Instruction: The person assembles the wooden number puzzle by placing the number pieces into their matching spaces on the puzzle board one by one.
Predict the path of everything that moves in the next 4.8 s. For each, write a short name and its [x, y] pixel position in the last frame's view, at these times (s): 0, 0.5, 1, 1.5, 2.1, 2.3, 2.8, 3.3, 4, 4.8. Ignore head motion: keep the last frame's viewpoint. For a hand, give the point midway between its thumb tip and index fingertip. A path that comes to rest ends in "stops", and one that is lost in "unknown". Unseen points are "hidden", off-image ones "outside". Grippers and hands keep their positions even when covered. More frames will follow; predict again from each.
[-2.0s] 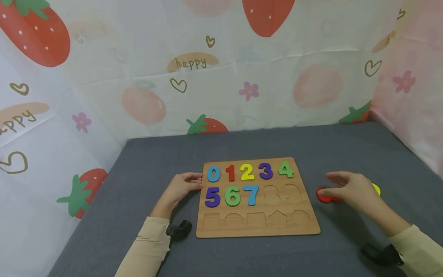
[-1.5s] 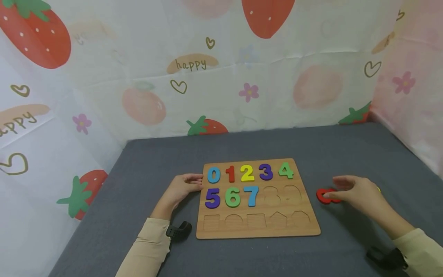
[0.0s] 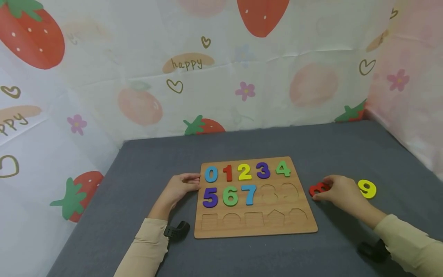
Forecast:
red wooden number 8: [320, 189] [317, 185] [286, 184] [271, 188] [269, 193] stops
right hand: [309, 187] [304, 182] [277, 181] [264, 185] [261, 190] [261, 190] [261, 190] [261, 190] [260, 191] [263, 186]

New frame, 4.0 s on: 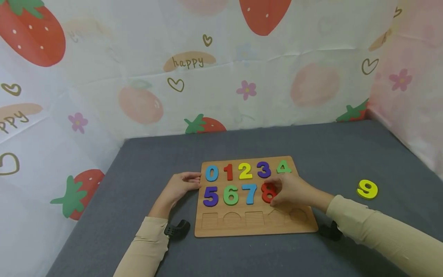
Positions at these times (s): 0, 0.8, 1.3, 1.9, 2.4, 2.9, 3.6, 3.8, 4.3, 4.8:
right hand: [261, 190] [263, 186] [283, 176] [314, 172] [335, 172] [353, 171] [353, 178] [350, 180] stops

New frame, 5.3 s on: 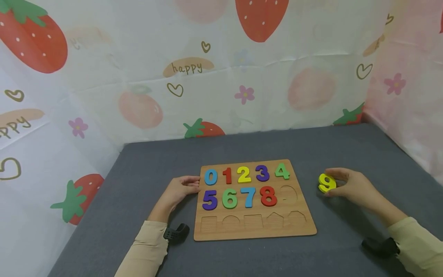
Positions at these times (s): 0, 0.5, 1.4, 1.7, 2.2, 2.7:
yellow wooden number 9: [327, 183] [302, 183] [289, 192] stops
right hand: [313, 179] [290, 179] [279, 188] stops

